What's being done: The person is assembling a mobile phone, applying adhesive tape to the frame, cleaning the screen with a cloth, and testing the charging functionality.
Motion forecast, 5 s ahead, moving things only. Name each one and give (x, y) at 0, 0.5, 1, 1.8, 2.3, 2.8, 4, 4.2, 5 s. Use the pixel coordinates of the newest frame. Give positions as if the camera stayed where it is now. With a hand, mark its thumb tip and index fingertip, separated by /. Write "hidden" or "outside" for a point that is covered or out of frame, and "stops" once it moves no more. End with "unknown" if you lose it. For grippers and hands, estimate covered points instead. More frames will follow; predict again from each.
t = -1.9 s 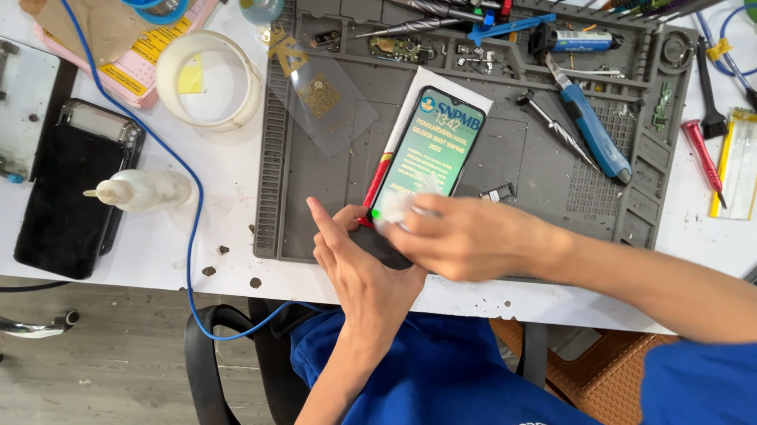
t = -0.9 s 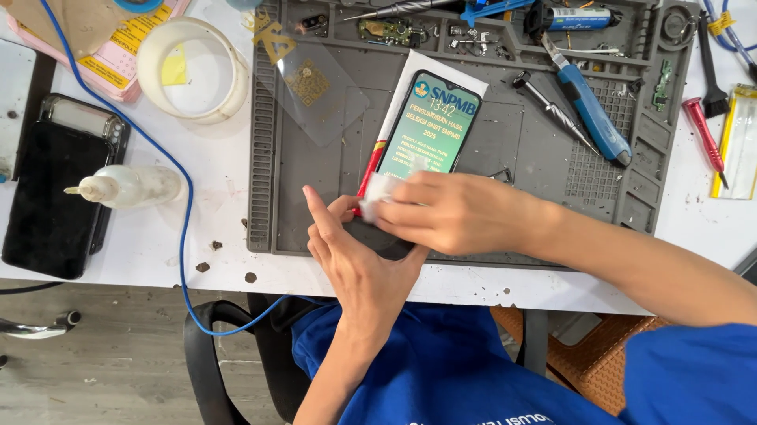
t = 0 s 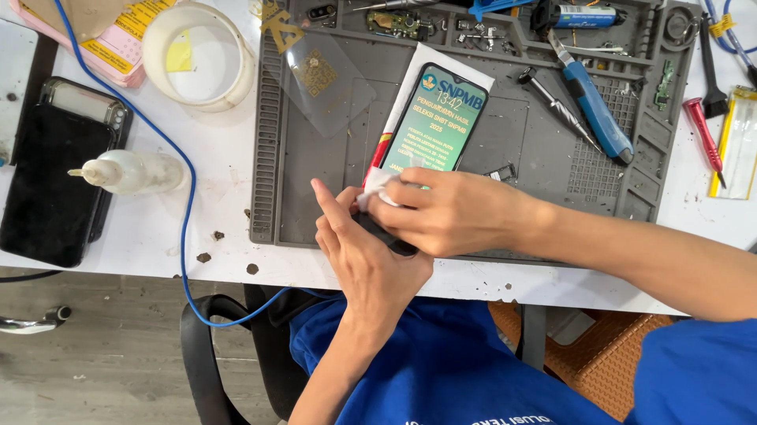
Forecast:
smartphone with green lock screen: (431, 138) (428, 137) (430, 137) (436, 137) (436, 137) (436, 137) (427, 162) (432, 164) (433, 167)
crumpled white tissue: (377, 189) (377, 185) (379, 186) (631, 205) stops
blue charging cable: (184, 230) (184, 230) (184, 230) (184, 230) (184, 230) (167, 225) (151, 252) (149, 258) (153, 241)
left hand: (401, 224)/(317, 190) (408, 222)/(318, 193) (408, 221)/(322, 191) (380, 242)/(343, 220) (386, 314)/(406, 285) (393, 277)/(399, 280) (385, 246)/(383, 239) (397, 245)/(394, 236) (369, 237)/(378, 242)
right hand: (392, 218)/(378, 207) (394, 217)/(380, 209) (387, 211)/(370, 202) (672, 173)/(697, 135) (439, 336)/(415, 330) (493, 253)/(468, 255) (434, 237)/(376, 172) (446, 248)/(383, 167) (437, 257)/(374, 181)

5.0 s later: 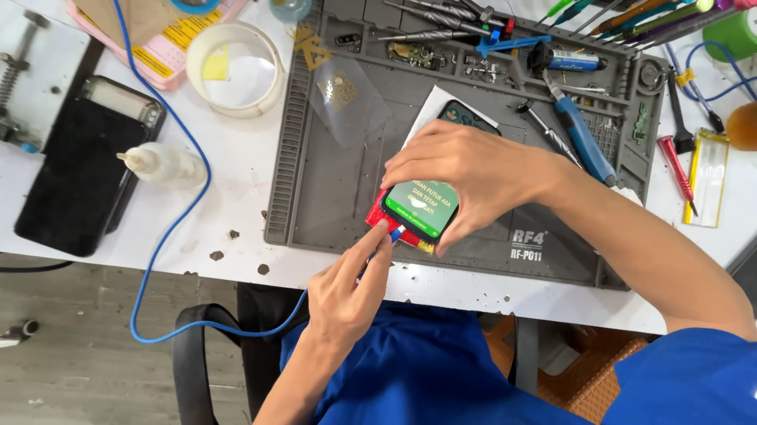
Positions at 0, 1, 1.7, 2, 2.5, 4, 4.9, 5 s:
smartphone with green lock screen: (438, 177) (433, 174) (432, 174) (432, 173) (454, 160) (428, 164) (426, 165) (422, 171)
blue charging cable: (170, 231) (165, 233) (168, 232) (170, 228) (198, 209) (216, 219) stops
left hand: (376, 239)/(384, 244) (381, 240)/(382, 248) (378, 238)/(380, 242) (379, 235)/(379, 241) (407, 220)/(382, 173) (399, 135)/(412, 142) (362, 107)/(374, 96) (317, 72)/(329, 60)
right hand: (437, 262)/(383, 188) (428, 259)/(378, 183) (418, 259)/(378, 183) (414, 258)/(378, 181) (534, 203)/(555, 141) (498, 206)/(503, 157) outside outside

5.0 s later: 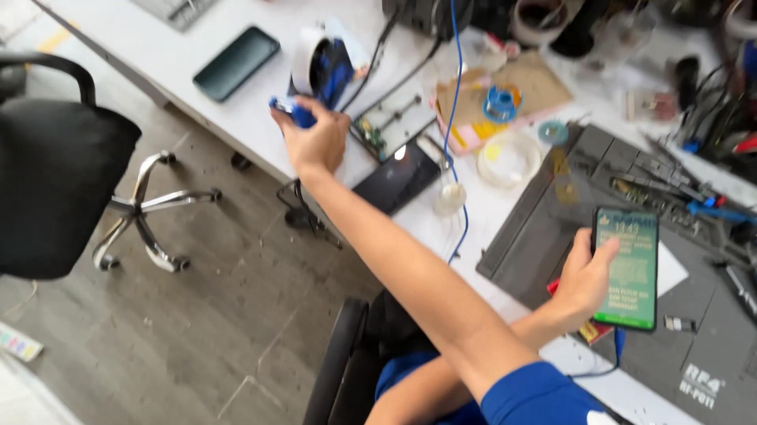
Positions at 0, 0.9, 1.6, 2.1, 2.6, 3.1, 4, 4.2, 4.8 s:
smartphone with green lock screen: (626, 268) (598, 250) (589, 273) (601, 281) (592, 285) (589, 284) (594, 282) (590, 281) (574, 270)
blue tape dispenser: (317, 73) (495, 116) outside outside stops
small SIM tray: (680, 323) (680, 323) (680, 323) (680, 323) hidden hidden hidden (653, 308) (601, 276)
left hand: (584, 176)/(577, 173) (594, 246)/(596, 247) (571, 244)/(584, 237) (588, 256)/(603, 254) (579, 255)/(603, 258) (577, 254)/(597, 257) (583, 256)/(597, 253) (580, 253)/(596, 252) (562, 248)/(574, 242)
right hand: (273, 110)/(295, 100) (545, 183)/(555, 139) outside outside (665, 322)/(670, 329) (663, 314)/(667, 325) (687, 337)/(667, 328) (660, 313)/(668, 322) (607, 271)/(600, 267)

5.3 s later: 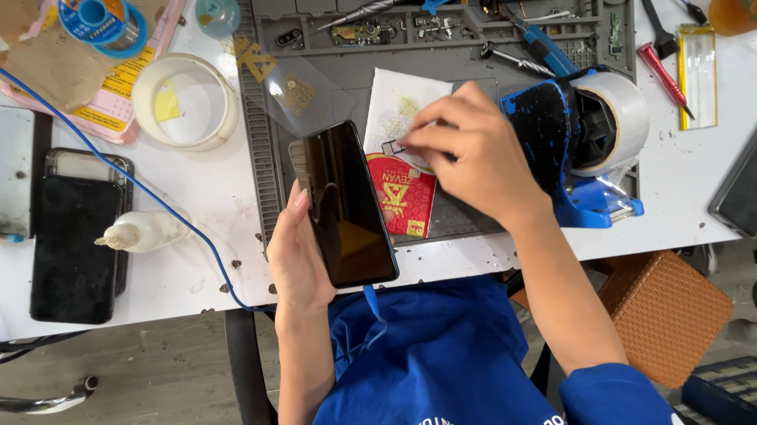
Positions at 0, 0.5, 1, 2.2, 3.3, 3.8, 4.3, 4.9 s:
smartphone with green lock screen: (344, 204) (348, 205) (347, 206) (347, 207) (354, 215) stops
left hand: (308, 191)/(332, 160) (310, 197)/(320, 161) (311, 195)/(330, 160) (307, 187)/(310, 162) (308, 214)/(306, 193) stops
right hand: (413, 139)/(405, 141) (391, 145)/(402, 143) (407, 129)/(406, 134) (411, 138)/(408, 123) (401, 138)/(396, 130) (396, 159)/(392, 149) (398, 159)/(397, 155) (429, 174)/(431, 166)

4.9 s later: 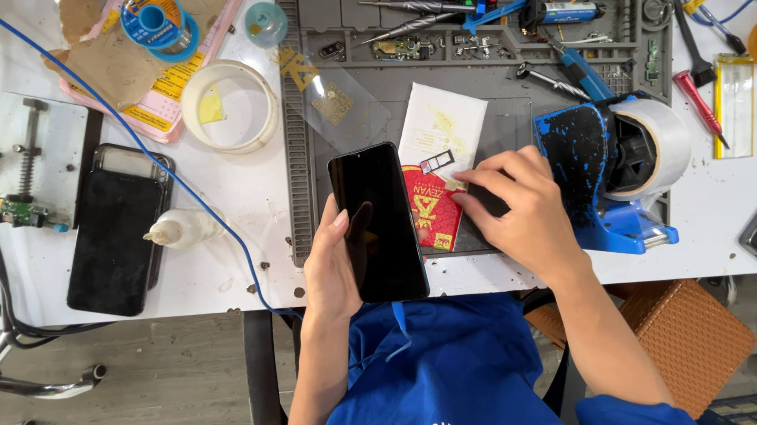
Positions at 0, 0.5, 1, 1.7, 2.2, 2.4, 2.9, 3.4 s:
left hand: (338, 220)/(330, 197) (343, 208)/(336, 181) (344, 216)/(340, 190) (339, 217)/(332, 197) (343, 218)/(334, 199) (344, 220)/(335, 199) stops
right hand: (457, 186)/(460, 180) (448, 193)/(452, 176) (454, 187)/(461, 192) (455, 193)/(445, 186) (458, 179)/(458, 180) (452, 173)/(451, 170) (437, 172)/(438, 165) (437, 169)/(434, 164)

